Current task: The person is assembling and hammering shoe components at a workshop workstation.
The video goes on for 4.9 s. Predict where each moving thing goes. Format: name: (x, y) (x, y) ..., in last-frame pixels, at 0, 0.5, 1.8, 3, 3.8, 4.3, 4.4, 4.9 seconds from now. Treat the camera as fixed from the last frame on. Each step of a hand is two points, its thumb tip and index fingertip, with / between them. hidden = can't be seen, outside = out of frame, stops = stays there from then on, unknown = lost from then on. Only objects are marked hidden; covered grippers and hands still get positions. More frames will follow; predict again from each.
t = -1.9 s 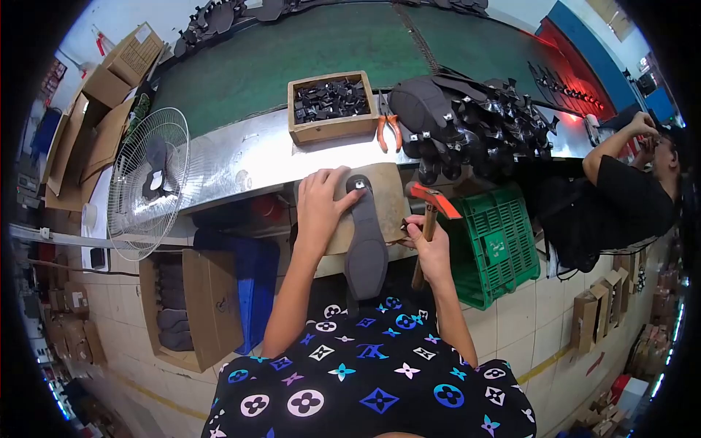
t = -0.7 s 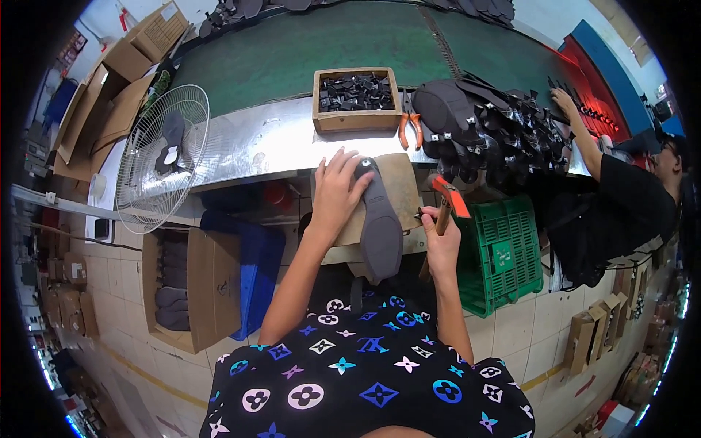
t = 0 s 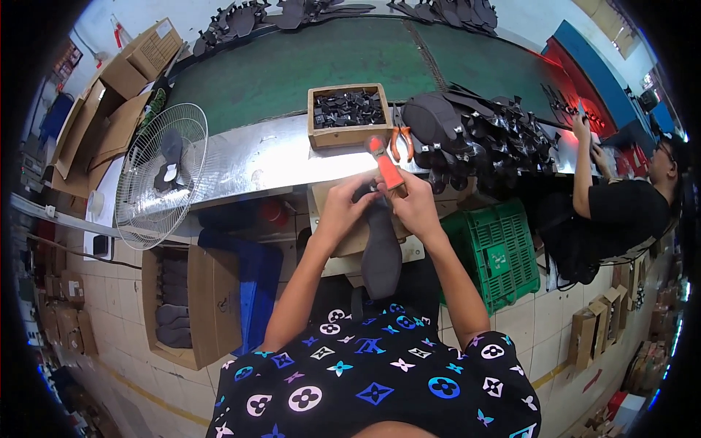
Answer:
red-headed hammer with wooden handle: (391, 175) (382, 181) (398, 200) (431, 242) (430, 278) (420, 235) (428, 228) (415, 202)
dark heeled shoe sole: (380, 241) (380, 244) (380, 244) (372, 251) (364, 236) (380, 242) stops
left hand: (376, 195)/(371, 178) (372, 197)/(374, 180) (375, 194)/(373, 183) (366, 208)/(356, 178) (358, 207)/(351, 175) (377, 213)/(370, 179) stops
right hand: (382, 185)/(381, 174) (388, 193)/(385, 176) (400, 215)/(410, 204) (408, 242)/(423, 203) (413, 294)/(416, 270) (408, 261)/(415, 251) (415, 248)/(418, 233) (410, 223)/(416, 215)

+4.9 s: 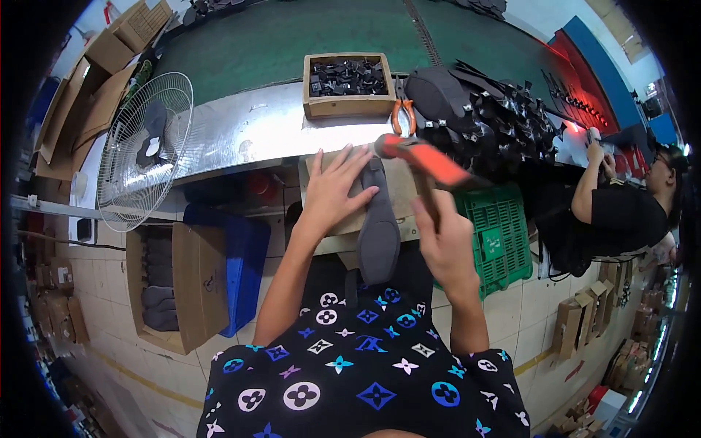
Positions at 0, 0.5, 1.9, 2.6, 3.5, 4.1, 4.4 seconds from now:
red-headed hammer with wooden handle: (423, 181) (467, 193) (375, 208) stops
dark heeled shoe sole: (377, 222) (381, 222) (391, 322) (398, 324) (270, 180) (120, 165) (120, 165)
dark heeled shoe sole: hidden hidden hidden hidden hidden (473, 83) (305, 229)
small black heel tip: (373, 163) (376, 164) (401, 270) (409, 274) hidden hidden hidden
left hand: (375, 187)/(369, 149) (376, 190)/(372, 152) (397, 292)/(405, 305) (409, 289)/(420, 317) (182, 179)/(194, 172) (203, 179)/(146, 160) (275, 188)/(263, 164)
right hand: (418, 204)/(424, 196) (445, 217)/(450, 213) (428, 265)/(382, 265) (433, 260)/(391, 283) (445, 194)/(428, 203) (485, 35)/(477, 46) (316, 242)/(293, 209)

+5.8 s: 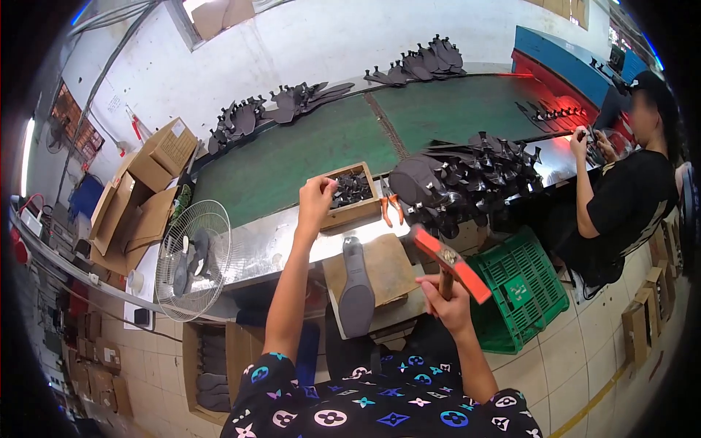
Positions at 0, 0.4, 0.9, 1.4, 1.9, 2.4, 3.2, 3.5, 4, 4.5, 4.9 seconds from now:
red-headed hammer with wooden handle: (447, 274) (413, 226) (443, 244) (382, 224) (361, 246) (401, 254) (474, 278) (437, 257) (404, 246) (361, 280) (361, 280)
dark heeled shoe sole: (356, 289) (356, 289) (356, 289) (357, 295) (370, 301) (370, 298) (369, 299) (369, 296) (368, 326) (359, 356) (370, 390)
small black heel tip: (326, 186) (380, 242) (386, 267) (362, 245) (366, 250) (369, 255) (367, 257) (369, 254) (382, 286) (386, 324) (411, 361)
left hand: (334, 183)/(331, 184) (367, 244)/(370, 244) (376, 276)/(356, 257) (360, 252)/(352, 242) (370, 261)/(361, 248) (369, 265)/(368, 251) (376, 275)/(343, 233) (374, 274)/(349, 234) (381, 297)/(380, 288) (381, 338)/(396, 348) (394, 374)/(409, 385)
right hand: (423, 286)/(418, 281) (381, 254)/(383, 231) (393, 277)/(391, 266) (371, 247)/(371, 241) (375, 259)/(370, 246) (395, 277)/(398, 269) (420, 285)/(420, 277) (416, 274)/(420, 272) (403, 269)/(405, 257) (395, 324)/(386, 312) (414, 370)/(399, 350)

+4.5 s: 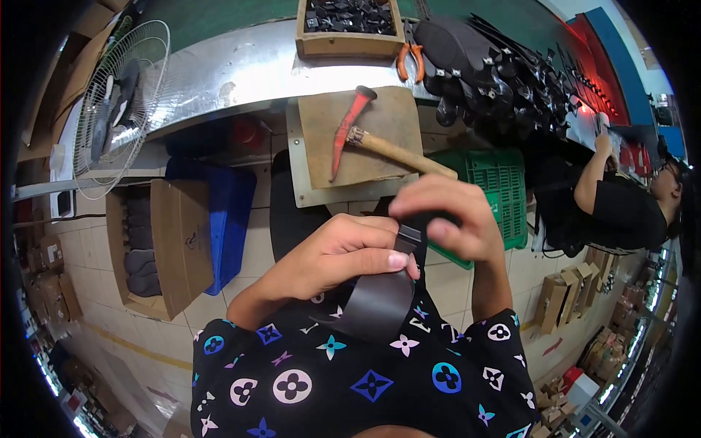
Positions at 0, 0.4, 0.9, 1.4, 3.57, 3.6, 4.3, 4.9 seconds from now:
orange-handled pliers: (410, 56) (410, 56) (410, 56) (410, 56) (419, 52) (425, 50) (405, 165) (425, 214)
dark heeled shoe sole: (378, 296) (379, 339) (373, 343) (371, 351) (323, 267) (323, 264) (335, 270) (348, 280)
small black heel tip: (409, 233) (441, 304) (442, 320) (442, 329) (326, 188) (327, 185) (350, 191) (366, 204)
left hand: (404, 260)/(412, 272) (419, 323)/(426, 332) (421, 335)/(421, 340) (407, 340)/(404, 333) (327, 206)/(339, 210) (327, 206)/(340, 211) (350, 207)/(364, 217) (365, 220)/(380, 234)
right hand: (426, 240)/(403, 209) (439, 315)/(428, 286) (441, 334)/(436, 299) (440, 339)/(434, 300) (412, 42)/(417, 54) (419, 39)/(418, 52) (425, 205)/(380, 176) (454, 250)/(424, 218)

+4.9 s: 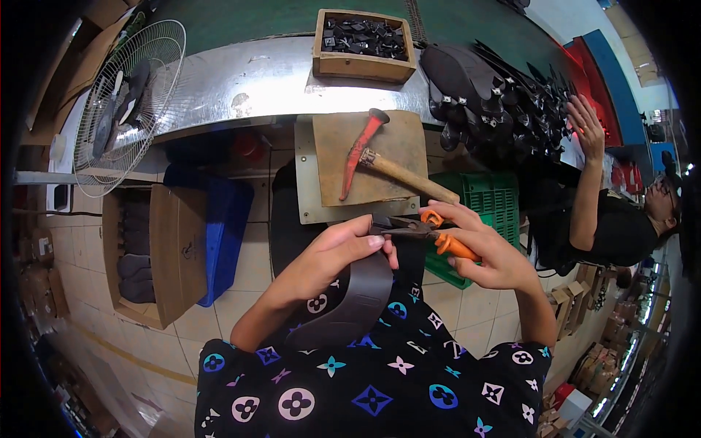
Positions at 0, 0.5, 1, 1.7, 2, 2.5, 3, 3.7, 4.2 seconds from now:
orange-handled pliers: (433, 233) (435, 234) (437, 240) (439, 242) (438, 245) (439, 241) (432, 242) (447, 223) (447, 207)
small black heel tip: (380, 222) (382, 223) (386, 227) (386, 223) (385, 223) (383, 217) (375, 219) (374, 216) (370, 207)
left hand: (379, 237)/(391, 251) (383, 238)/(393, 254) (386, 240)/(395, 258) (390, 236)/(395, 250) (384, 233)/(392, 252) (381, 229)/(387, 245) (375, 229)/(382, 245) (376, 226)/(385, 245) (370, 220)/(384, 236)
right hand: (458, 267)/(430, 237) (463, 265)/(444, 239) (468, 272)/(448, 249) (460, 270)/(453, 257) (455, 272)/(451, 257) (450, 269)/(449, 251) (446, 268)/(443, 254) (450, 251)/(451, 244) (447, 233)/(444, 226)

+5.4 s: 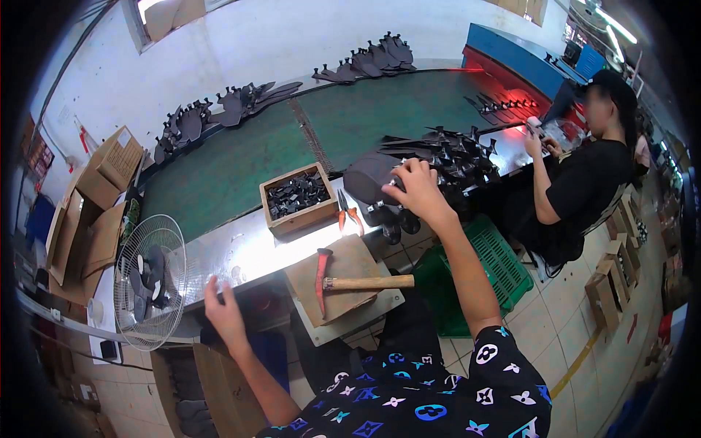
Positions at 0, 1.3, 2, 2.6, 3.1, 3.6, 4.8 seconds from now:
red-headed hammer with wooden handle: (350, 284) (445, 306) (419, 269) (409, 241) (359, 225) (336, 245) (378, 247)
dark heeled shoe sole: (378, 181) (337, 295) (337, 295) (337, 295) (340, 292) (360, 299) (361, 301)
small black heel tip: hidden hidden (286, 198) (355, 268) (343, 247) (329, 258) (333, 260)
left hand: (223, 286)/(214, 279) (310, 247)/(295, 231) (296, 192)/(293, 194) (344, 276)/(336, 270) (321, 248)/(297, 239) (336, 264)/(329, 252) (337, 270)/(325, 246)
right hand: (391, 185)/(398, 171) (435, 323)/(441, 325) (390, 270)/(389, 260) (361, 279)/(357, 260) (350, 256)/(347, 247) (339, 257)/(336, 246) (385, 276)/(380, 261)

